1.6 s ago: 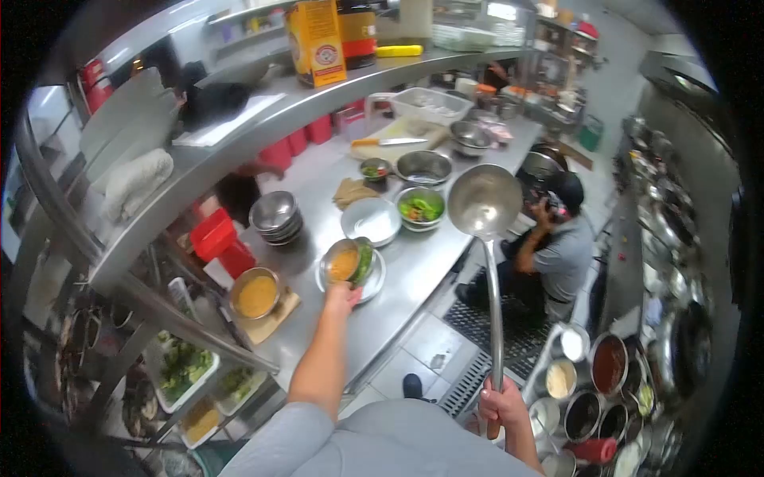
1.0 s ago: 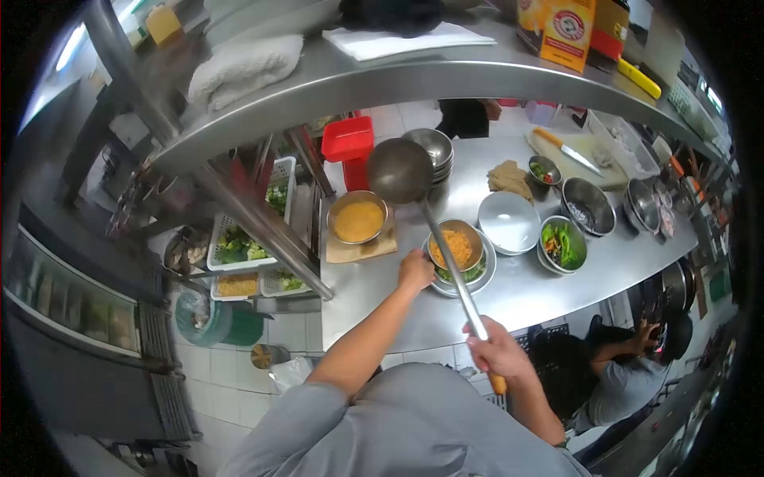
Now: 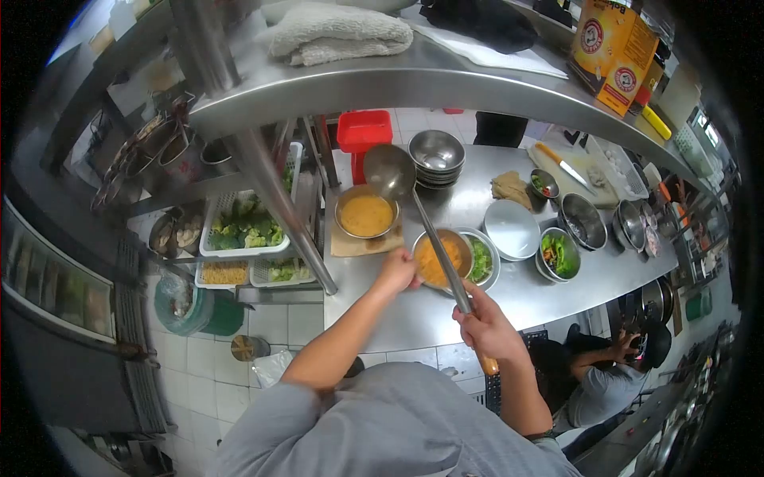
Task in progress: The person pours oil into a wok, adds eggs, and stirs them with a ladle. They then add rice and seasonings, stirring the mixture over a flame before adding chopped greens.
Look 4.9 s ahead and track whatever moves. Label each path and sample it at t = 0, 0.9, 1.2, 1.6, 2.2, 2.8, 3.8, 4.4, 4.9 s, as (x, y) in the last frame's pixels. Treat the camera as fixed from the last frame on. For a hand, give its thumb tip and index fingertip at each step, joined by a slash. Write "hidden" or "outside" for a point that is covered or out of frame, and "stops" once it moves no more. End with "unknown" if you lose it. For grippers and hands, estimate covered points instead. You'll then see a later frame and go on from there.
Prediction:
long steel ladle with wooden handle: (429, 227) (388, 252) (375, 248) (373, 245) (372, 246) (375, 243) (379, 241) (379, 245) (381, 249)
small steel bowl for grated carrot: (442, 259) (368, 308) (367, 308) (368, 308) (368, 287) (366, 295) stops
left hand: (415, 263)/(411, 265) (345, 315)/(344, 316) (341, 312)/(343, 313) (344, 314)/(344, 317) (348, 299)/(344, 302) (345, 307)/(343, 309) stops
right hand: (457, 315)/(458, 285) (416, 300)/(423, 280) (418, 280)/(420, 278) (413, 278)/(416, 279) (409, 273)/(411, 272) (413, 272)/(413, 272) (417, 271)/(417, 271) (416, 274)/(417, 272) (416, 279)/(415, 278)

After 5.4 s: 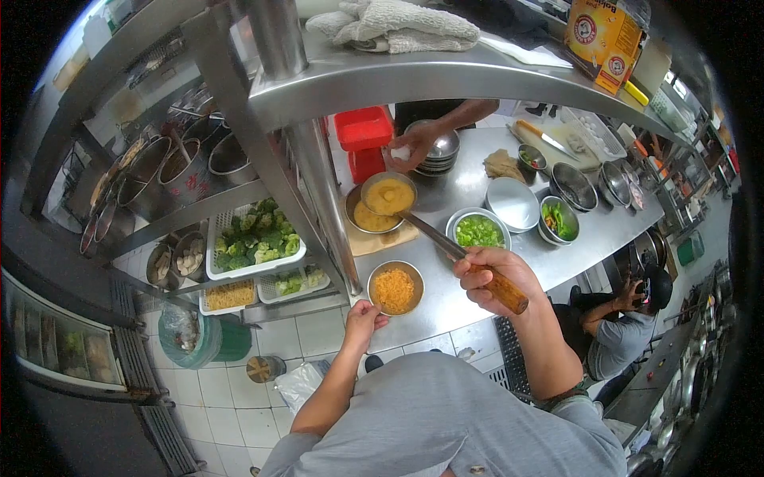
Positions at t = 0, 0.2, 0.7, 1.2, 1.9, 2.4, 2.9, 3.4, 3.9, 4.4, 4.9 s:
long steel ladle with wooden handle: (434, 235) (436, 234) (438, 235) (440, 235) (454, 232) (467, 231) (476, 289) outside hidden hidden hidden
small steel bowl for grated carrot: (395, 287) (396, 288) (395, 288) (396, 287) (402, 288) (399, 275) (416, 250) (546, 361) outside outside outside
left hand: (378, 305)/(376, 308) (378, 304)/(376, 310) (378, 304)/(376, 310) (378, 305)/(377, 308) (387, 306)/(384, 309) (384, 294)/(382, 298) (394, 264)/(392, 266) (524, 358)/(520, 358) outside outside outside
right hand: (474, 256)/(474, 254) (475, 256)/(476, 254) (478, 257)/(478, 255) (479, 257)/(480, 253) (491, 250)/(492, 249) (499, 249)/(500, 246) (509, 343)/(507, 327) outside unknown

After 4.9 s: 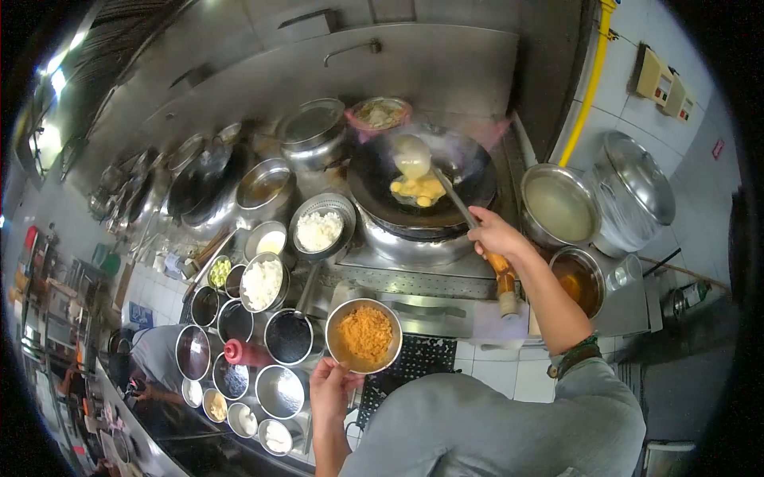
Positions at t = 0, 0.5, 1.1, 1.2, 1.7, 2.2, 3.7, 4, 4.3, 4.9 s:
long steel ladle with wooden handle: (449, 191) (436, 205) (445, 195) (441, 202) (463, 200) (450, 196) (464, 181) (235, 313) outside outside
small steel bowl for grated carrot: (364, 336) (337, 332) (337, 316) (339, 313) (339, 306) (341, 306) (319, 338) (255, 440) outside outside
left hand: (342, 362)/(340, 365) (314, 355)/(311, 358) (317, 341)/(315, 345) (319, 337)/(316, 341) (324, 331)/(321, 335) (323, 332)/(320, 335) (314, 370)/(314, 373) (268, 462)/(271, 465) outside outside
right hand: (473, 237)/(471, 213) (466, 252)/(460, 231) (464, 247)/(460, 225) (474, 258)/(467, 235) (490, 257)/(485, 229) (472, 246)/(468, 217) (518, 248)/(498, 226) (399, 374)/(357, 342) outside outside

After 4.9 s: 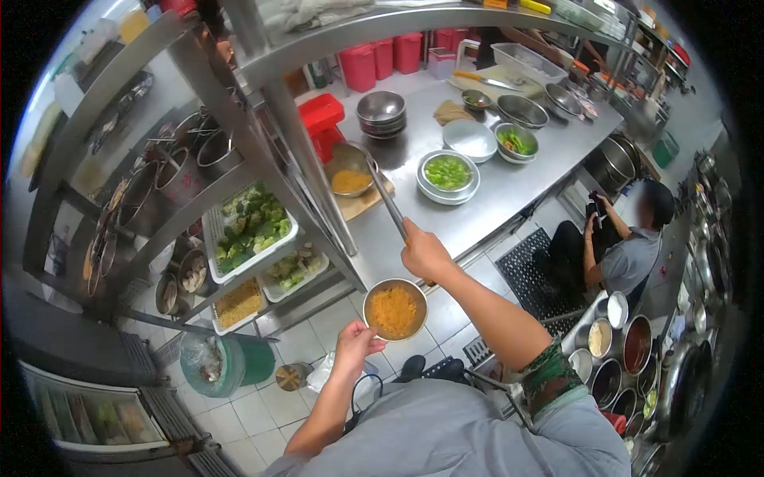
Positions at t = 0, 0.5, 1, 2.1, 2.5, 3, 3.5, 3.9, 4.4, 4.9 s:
long steel ladle with wooden handle: (384, 197) (383, 189) (376, 168) hidden hidden hidden hidden hidden hidden hidden
small steel bowl for grated carrot: (395, 310) (399, 286) (392, 221) (650, 448) hidden outside outside outside outside outside
left hand: (375, 327)/(370, 331) (378, 306)/(375, 309) (383, 240)/(381, 240) (639, 442)/(638, 441) unknown
right hand: (410, 249)/(409, 228) (405, 211)/(409, 213) (396, 171)/(399, 174) unknown

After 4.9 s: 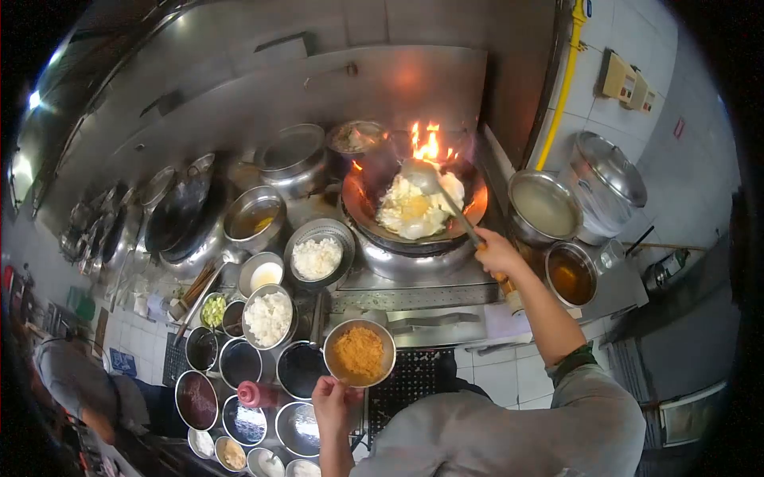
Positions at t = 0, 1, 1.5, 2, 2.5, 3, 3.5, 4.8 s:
long steel ladle with wooden handle: (452, 205) (471, 213) (472, 209) (468, 203) (457, 205) (471, 210) (465, 196) (459, 183)
small steel bowl for grated carrot: (359, 353) (378, 303) (351, 310) (356, 300) (372, 288) (357, 300) (353, 303) (359, 305)
left hand: (342, 378)/(341, 383) (367, 331)/(364, 335) (341, 337)/(338, 340) (344, 327)/(341, 329) (358, 314)/(355, 319) (349, 327)/(346, 330) (343, 331)/(341, 336) (345, 333)/(343, 337)
right hand: (484, 257)/(479, 231) (525, 258)/(512, 237) (510, 255)/(503, 234) (501, 253)/(495, 227) (506, 253)/(494, 229) (541, 250)/(521, 228) (536, 222)/(511, 208) (523, 211)/(498, 200)

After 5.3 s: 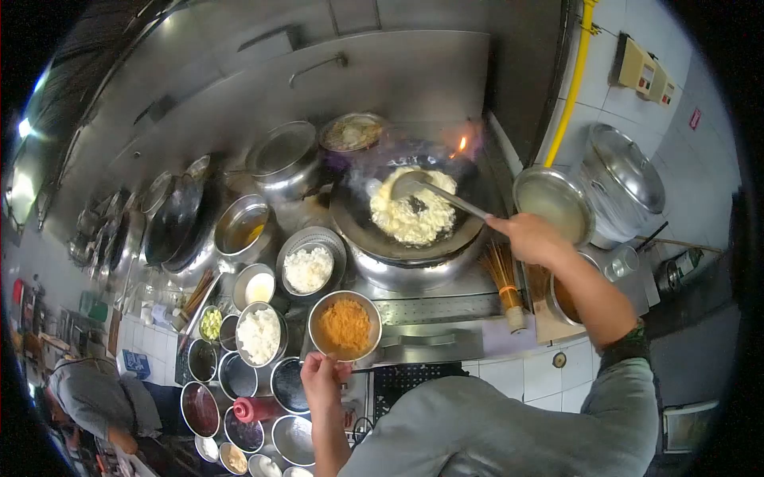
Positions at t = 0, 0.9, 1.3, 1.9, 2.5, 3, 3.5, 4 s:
long steel ladle with wooden handle: (451, 198) (482, 183) (485, 202) (513, 176) (489, 188) (463, 237) (450, 238) (490, 216)
small steel bowl for grated carrot: (345, 326) (387, 214) (383, 198) (411, 166) (376, 194) outside outside hidden
left hand: (331, 355)/(328, 360) (353, 252)/(351, 260) (346, 235)/(347, 240) (380, 180)/(375, 172) (355, 225)/(353, 223) outside outside (421, 341)/(405, 324)
right hand: (525, 239)/(495, 221) (520, 240)/(509, 213) (544, 247)/(526, 223) (584, 226)/(567, 204) (567, 234)/(552, 215) (507, 273)/(495, 255) (478, 255)/(461, 235) (548, 247)/(534, 226)

